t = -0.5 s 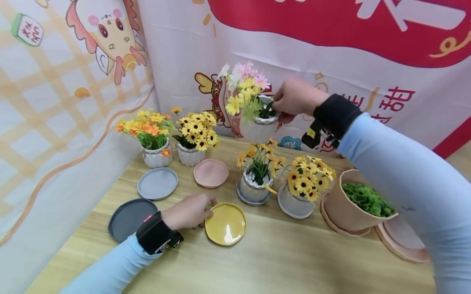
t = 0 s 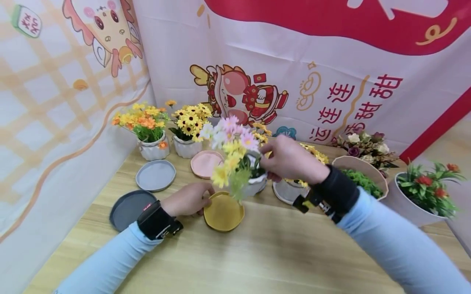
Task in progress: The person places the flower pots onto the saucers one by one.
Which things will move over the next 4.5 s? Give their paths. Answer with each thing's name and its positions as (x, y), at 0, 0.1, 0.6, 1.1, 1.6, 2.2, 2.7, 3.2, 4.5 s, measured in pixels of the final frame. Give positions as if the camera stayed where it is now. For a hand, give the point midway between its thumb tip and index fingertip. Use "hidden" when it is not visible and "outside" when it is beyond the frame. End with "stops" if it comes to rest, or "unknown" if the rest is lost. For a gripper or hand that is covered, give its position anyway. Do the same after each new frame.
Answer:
white pot of pink and yellow daisies: (243, 167) (234, 182) (221, 196) (218, 200) stops
small pink saucer: (207, 164) (207, 164) (207, 164) (207, 164) (207, 164) (207, 164) (208, 163) hidden (269, 205)
left hand: (210, 198) (209, 198) (206, 201) (194, 196) (189, 195) (186, 171) (185, 172) unknown
right hand: (257, 164) (250, 177) (238, 190) (232, 192) (232, 191) (232, 192) (250, 192) (265, 193) (297, 202)

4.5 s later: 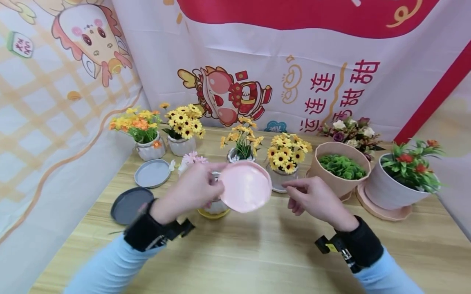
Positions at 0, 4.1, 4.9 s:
small pink saucer: (245, 187) (265, 209) (258, 216)
pot of purple and cream roses: (349, 136) (320, 154) (270, 198)
left hand: (222, 176) (246, 202) (249, 202)
right hand: (280, 188) (360, 144) (295, 191)

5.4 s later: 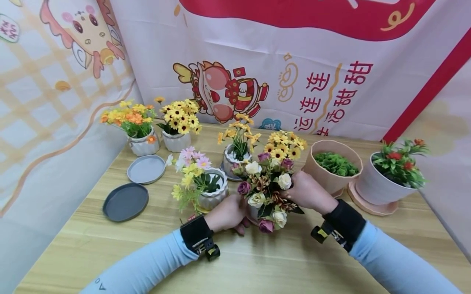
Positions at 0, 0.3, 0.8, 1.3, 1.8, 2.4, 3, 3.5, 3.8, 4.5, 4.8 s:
dark gray saucer: (125, 202) (125, 202) (125, 202) (125, 202) (129, 203) (139, 178) (262, 151) (318, 179) (329, 194) (322, 213) (320, 212)
left hand: (246, 205) (244, 213) (203, 224) (115, 182) (117, 195) (119, 171) (239, 138) (297, 164) (309, 177) (190, 133) (158, 137)
right hand: (287, 191) (291, 193) (294, 195) (304, 199) (304, 202) (310, 195) (315, 167) (335, 174) (338, 187) (332, 209) (329, 210)

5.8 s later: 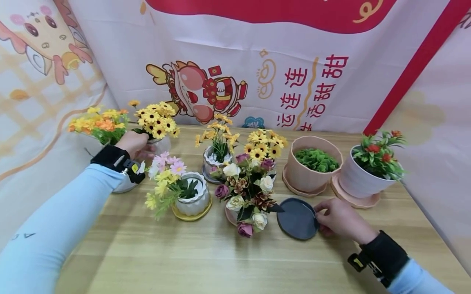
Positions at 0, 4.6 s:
white pot of yellow sunflowers: (157, 129) (308, 206)
left hand: (147, 139) (142, 150)

